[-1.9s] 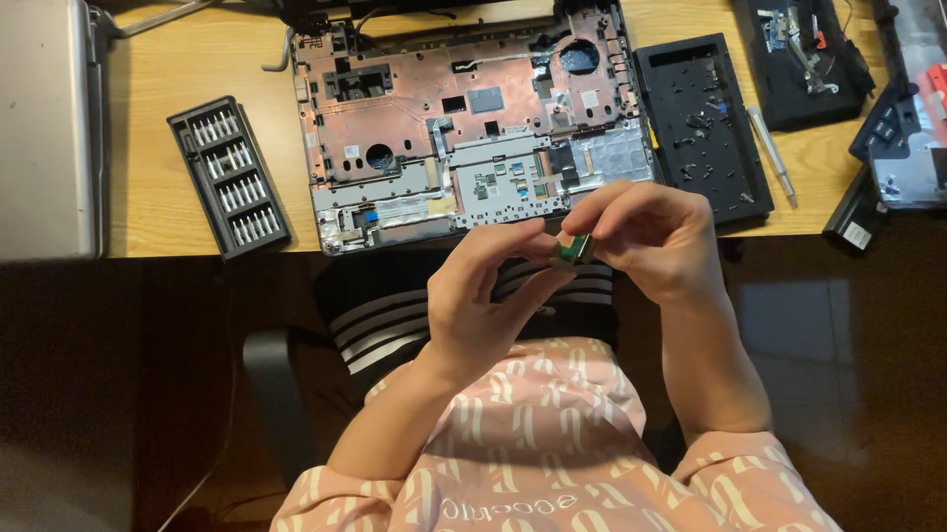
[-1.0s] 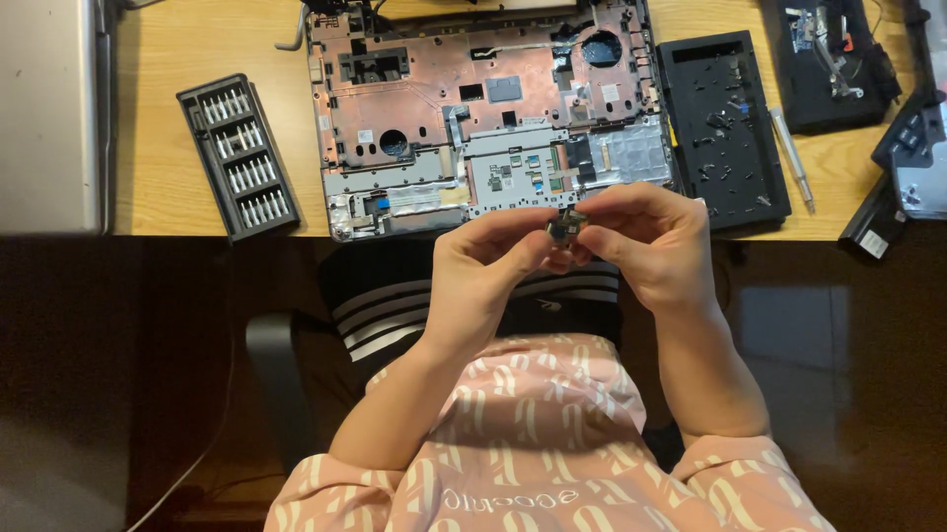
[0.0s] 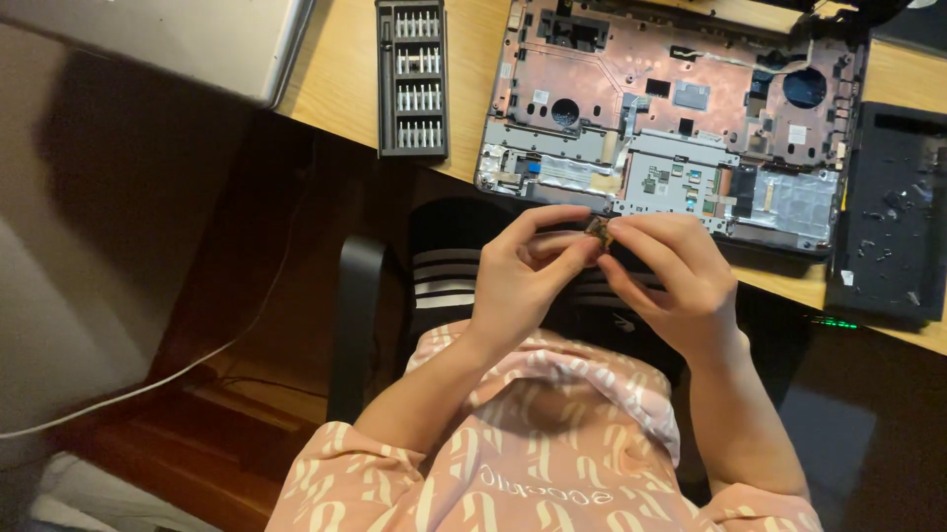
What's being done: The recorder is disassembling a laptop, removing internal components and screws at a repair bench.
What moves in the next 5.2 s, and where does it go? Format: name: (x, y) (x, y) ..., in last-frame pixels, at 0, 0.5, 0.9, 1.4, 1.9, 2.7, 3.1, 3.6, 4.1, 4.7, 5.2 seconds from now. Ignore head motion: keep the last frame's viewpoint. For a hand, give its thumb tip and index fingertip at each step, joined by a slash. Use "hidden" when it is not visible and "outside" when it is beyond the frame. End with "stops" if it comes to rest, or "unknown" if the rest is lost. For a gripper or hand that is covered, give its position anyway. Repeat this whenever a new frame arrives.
small green circuit board: (599, 232) (580, 231) (578, 238) (574, 234) (597, 195) (551, 173) (547, 171) stops
left hand: (588, 249)/(584, 213) (566, 250)/(569, 204) (563, 245)/(575, 212) (556, 251)/(550, 230) (534, 212)/(528, 158) (510, 180)/(521, 149) (497, 189)/(523, 159) (519, 219)/(535, 179) (507, 228)/(537, 178) stops
right hand: (606, 251)/(619, 223) (589, 247)/(607, 219) (587, 255)/(608, 222) (588, 242)/(600, 217) (612, 204)/(623, 179) (572, 185)/(582, 165) (565, 188)/(570, 159) (568, 194)/(576, 157) (566, 181)/(570, 157) stops

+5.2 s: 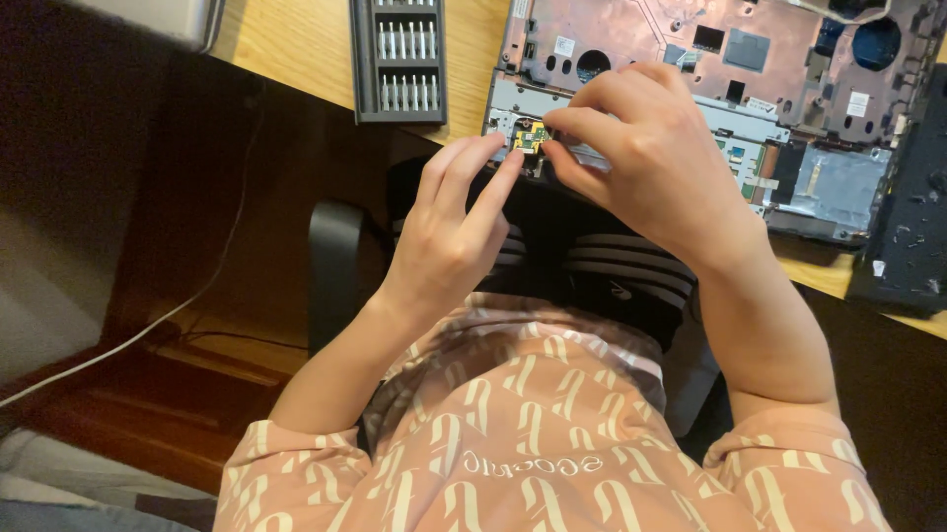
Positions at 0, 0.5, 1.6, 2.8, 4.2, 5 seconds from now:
small green circuit board: (530, 137) (535, 132) (543, 134) (585, 195) (595, 236) (575, 231)
left hand: (488, 206)/(516, 151) (478, 205)/(501, 159) (495, 189)/(511, 153) (562, 219)/(565, 191) (578, 258)/(596, 223) (558, 241)/(561, 224)
right hand: (553, 148)/(558, 128) (561, 142)/(568, 122) (558, 150)/(562, 121) (611, 200)/(605, 210) (605, 241)/(591, 241) (588, 239)/(586, 224)

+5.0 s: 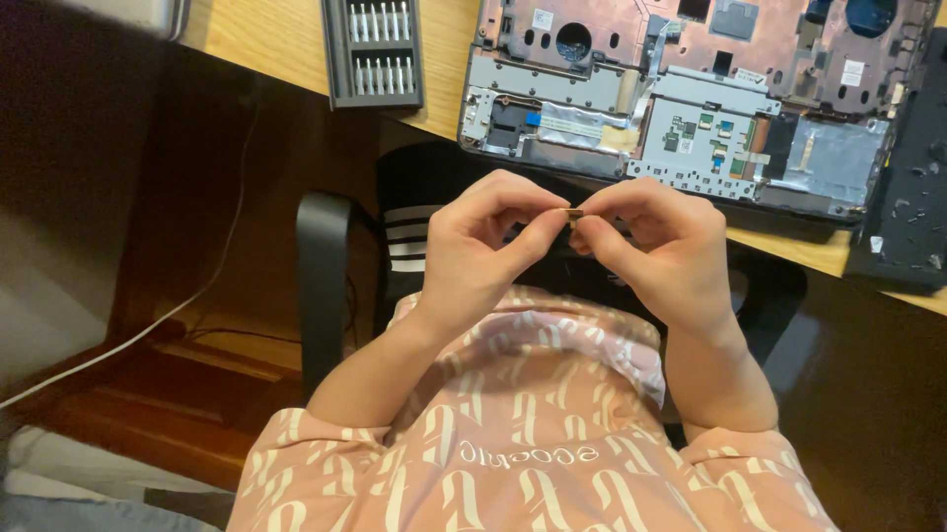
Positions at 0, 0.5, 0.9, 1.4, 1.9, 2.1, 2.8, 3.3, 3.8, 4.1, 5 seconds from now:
small green circuit board: (574, 216) (562, 209) (551, 203) (537, 186) (537, 181) (542, 174) (522, 120) (521, 119) (522, 119) (528, 115) (530, 126)
left hand: (557, 226)/(560, 209) (547, 232)/(547, 187) (532, 219)/(540, 202) (516, 205)/(527, 186) (517, 205)/(528, 179) (515, 200)/(516, 174) (525, 183)/(455, 99) (519, 168)/(461, 93) (511, 161)/(487, 111) (508, 160)/(506, 120) (512, 163)/(515, 119)
right hand: (588, 225)/(586, 208) (580, 223)/(586, 184) (566, 217)/(579, 184) (555, 194)/(562, 167) (555, 190)/(562, 161) (560, 177)/(567, 151) (543, 138)/(541, 118) (561, 144)/(541, 120) (563, 137)/(535, 114) (563, 134)/(553, 105) (555, 145)/(559, 121)

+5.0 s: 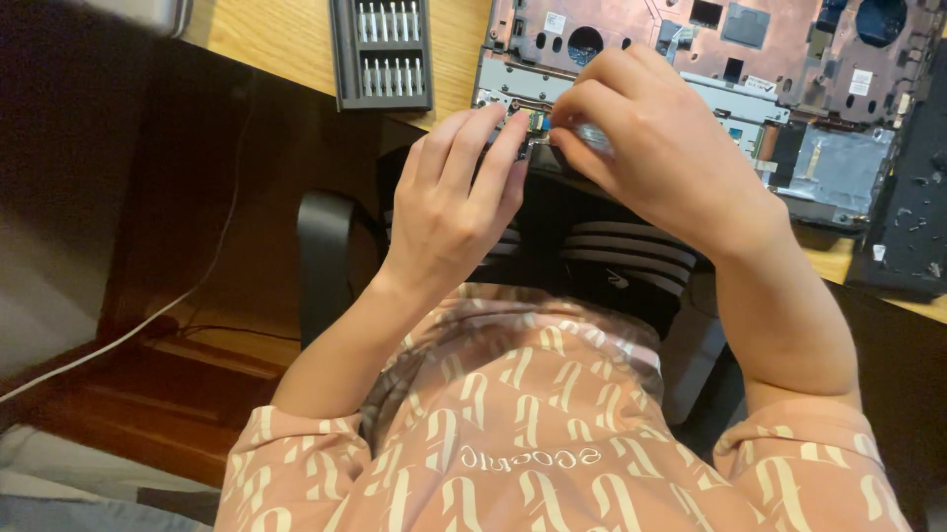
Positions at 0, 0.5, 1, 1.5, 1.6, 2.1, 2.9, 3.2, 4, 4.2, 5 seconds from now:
small green circuit board: (534, 121) (528, 124) (529, 116) (524, 126) (524, 132) (526, 140) (538, 153) hidden hidden hidden hidden
white ribbon cable with blue tab: (547, 123) (543, 130) (549, 121) (566, 138) (571, 135) (571, 139) (570, 148) (566, 140) (568, 150) (567, 150) (575, 139)
left hand: (515, 158)/(519, 113) (520, 153)/(513, 115) (520, 151)/(521, 116) (511, 159)/(520, 127) (509, 162)/(518, 132) (508, 171)/(519, 138) (518, 184)/(525, 164) (494, 164)/(515, 151) (502, 177)/(543, 139) (505, 177)/(543, 140) (514, 186)/(535, 138)
right hand: (559, 141)/(563, 116) (567, 138)/(583, 117) (555, 148)/(576, 111) (549, 152)/(571, 134) (551, 152)/(572, 134) (555, 158)/(577, 136) (577, 188)/(570, 161) (583, 177)/(576, 151) (585, 177)/(576, 151) (586, 181)/(574, 155) (581, 175)/(573, 153)

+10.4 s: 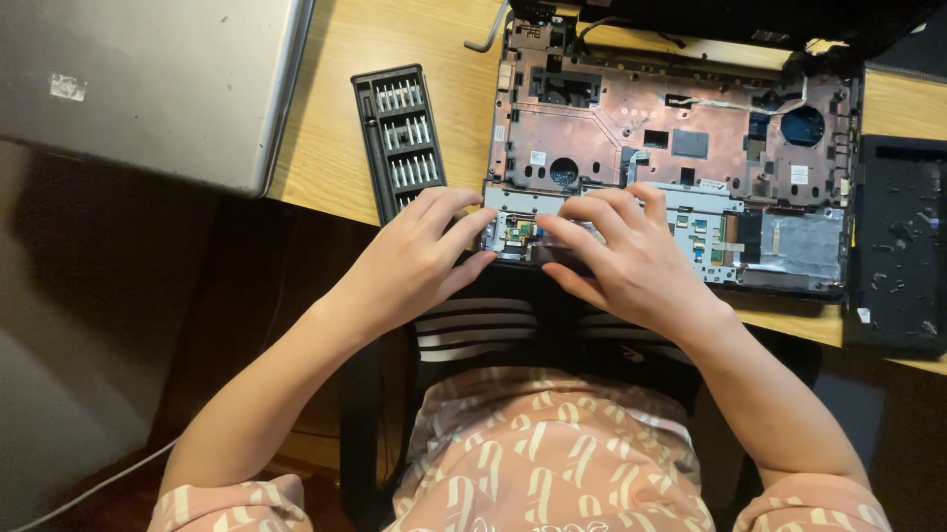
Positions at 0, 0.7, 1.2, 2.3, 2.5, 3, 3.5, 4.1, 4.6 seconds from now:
left hand: (487, 259)/(488, 213) (484, 257)/(499, 228) (486, 255)/(495, 209) (485, 250)/(495, 204) (480, 247)/(492, 207) (495, 247)/(502, 224) (507, 253)/(527, 220) (500, 268)/(515, 231) (492, 272)/(509, 237)
right hand: (551, 268)/(545, 220) (563, 252)/(557, 225) (566, 254)/(552, 223) (560, 251)/(553, 214) (557, 252)/(551, 214) (556, 248)/(549, 212) (555, 246)/(548, 210) (557, 242)/(552, 209) (554, 251)/(551, 216)

